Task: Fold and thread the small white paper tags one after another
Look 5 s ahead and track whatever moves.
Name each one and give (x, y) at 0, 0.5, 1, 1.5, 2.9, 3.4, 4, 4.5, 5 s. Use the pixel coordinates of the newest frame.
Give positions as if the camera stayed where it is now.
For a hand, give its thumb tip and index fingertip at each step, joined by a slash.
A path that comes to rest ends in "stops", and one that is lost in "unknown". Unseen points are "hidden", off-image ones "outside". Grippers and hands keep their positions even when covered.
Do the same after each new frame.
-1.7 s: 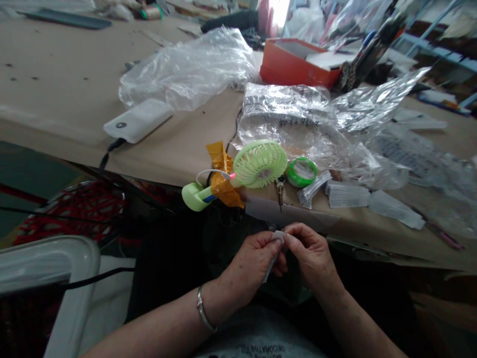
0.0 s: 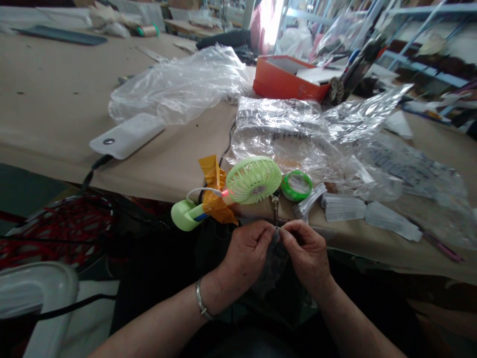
white paper tags: hidden hidden hidden hidden hidden hidden (318, 244) (313, 269) (313, 273)
left hand: (272, 232)/(276, 244) (264, 249)/(269, 238) unknown
right hand: (281, 234)/(281, 238) (299, 195)/(299, 179) (311, 217)/(311, 203) (316, 228)/(317, 207) (319, 229)/(310, 220) (323, 229)/(320, 225) (330, 271)/(323, 271) (345, 235)/(342, 217) (372, 246)/(363, 241)

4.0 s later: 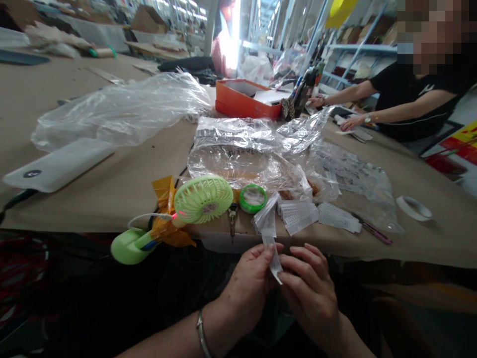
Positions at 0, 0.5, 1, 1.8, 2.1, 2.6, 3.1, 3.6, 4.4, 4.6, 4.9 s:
white paper tags: (273, 255) (273, 281) (272, 285) (268, 291) (272, 296) (271, 292) (268, 298) (261, 295) (263, 308) (265, 316) (261, 316)
left hand: (278, 246)/(282, 250) (285, 269)/(279, 270) (285, 272)/(283, 273) (282, 270)/(285, 272) (285, 272)/(285, 281) (278, 275)/(285, 282) (277, 275)/(283, 283) (271, 278)/(276, 280) (276, 285)/(282, 299) (282, 298)/(283, 325) (278, 297)/(279, 323)
right hand: (285, 280)/(278, 282) (301, 240)/(297, 224) (317, 248)/(309, 245) (287, 299)/(277, 289) (324, 243)/(333, 222) (339, 242)/(339, 243) (337, 249)/(332, 243) (271, 305)/(260, 311) (285, 301)/(273, 263) (282, 313)/(261, 287) (275, 300)/(260, 285)

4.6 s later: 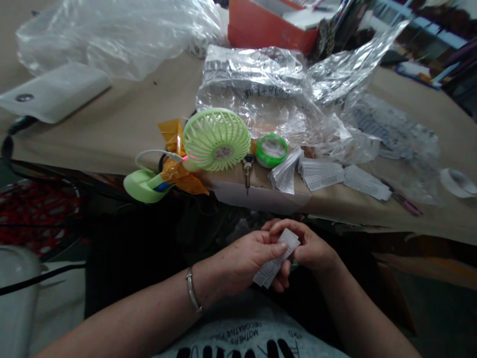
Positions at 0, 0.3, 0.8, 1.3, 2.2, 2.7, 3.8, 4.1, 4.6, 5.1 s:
white paper tags: (276, 259) (272, 258) (266, 249) (261, 245) (250, 212) (246, 209) hidden hidden hidden hidden
white paper tags: hidden hidden hidden hidden hidden hidden hidden hidden (273, 207) (276, 219)
left hand: (295, 246)/(294, 267) (290, 245)/(289, 266) (286, 236)/(286, 244) (275, 230)/(279, 240) (255, 217)/(262, 220) (243, 201)/(249, 208) (248, 219)/(252, 211) (259, 224)/(264, 228) unknown
right hand: (294, 258)/(272, 235) (287, 247)/(271, 233) (280, 236)/(273, 219) (275, 230)/(268, 216) (258, 210)/(259, 216) (253, 201)/(254, 206) (290, 200)/(286, 188) (300, 194)/(292, 189) (284, 230)/(280, 224) (317, 201)/(310, 190)

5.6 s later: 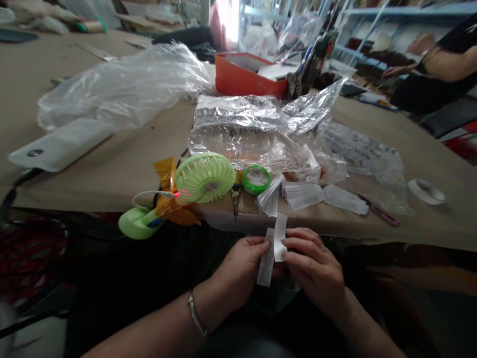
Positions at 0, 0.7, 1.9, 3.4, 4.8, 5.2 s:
white paper tags: (266, 258) (267, 255) (268, 267) (254, 262) (252, 278) (250, 277)
left hand: (276, 246)/(281, 248) (277, 246)/(276, 250) (275, 251)/(281, 259) (260, 246)/(267, 254) (268, 261)/(270, 272) (265, 257)/(266, 272)
right hand: (289, 257)/(282, 257) (272, 284)/(261, 283) (320, 253)/(316, 250) (263, 275)/(254, 277) (264, 259)/(255, 246) (264, 254)/(262, 243)

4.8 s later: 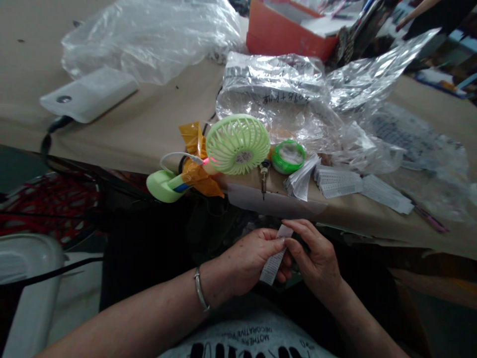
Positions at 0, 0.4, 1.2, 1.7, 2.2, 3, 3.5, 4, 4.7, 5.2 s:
white paper tags: (276, 255) (274, 254) (265, 214) (261, 210) (261, 208) hidden hidden hidden hidden hidden
left hand: (296, 242)/(296, 253) (294, 237)/(292, 252) (265, 215)/(272, 220) (259, 205)/(266, 213) (259, 204)/(265, 213) (285, 226)/(289, 236) (306, 217)/(308, 224) (301, 223)/(301, 230) (307, 225)/(306, 232) (305, 221)/(302, 228)
right hand: (290, 239)/(282, 225) (291, 235)/(288, 224) (270, 212)/(270, 219) (269, 204)/(268, 211) (268, 206)/(266, 208) (316, 206)/(311, 203) (327, 212)/(327, 196) (337, 199)/(331, 197) (349, 202)/(343, 200) (302, 258)/(287, 252)

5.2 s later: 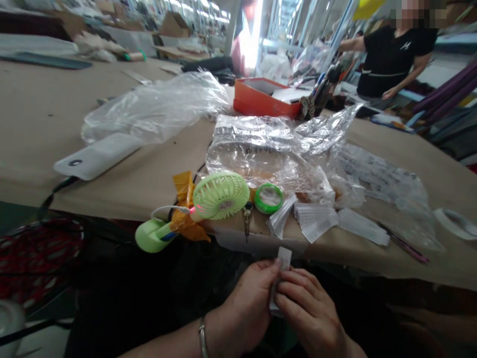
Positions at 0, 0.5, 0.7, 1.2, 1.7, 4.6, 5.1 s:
white paper tags: (280, 274) (262, 289) (254, 287) (265, 293) (266, 293) hidden hidden
white tape roll: (456, 225) (456, 225) (456, 225) (456, 225) (456, 225) (466, 217) (323, 107)
left hand: (289, 263)/(288, 270) (269, 265)/(273, 275) (268, 270)/(268, 277) (279, 276)/(276, 284) (272, 273)/(276, 283) unknown
right hand: (287, 307)/(274, 301) (267, 222)/(268, 199) (295, 222)/(293, 217) (346, 249)/(351, 233) (358, 262)/(351, 253) outside (325, 117)/(322, 116)

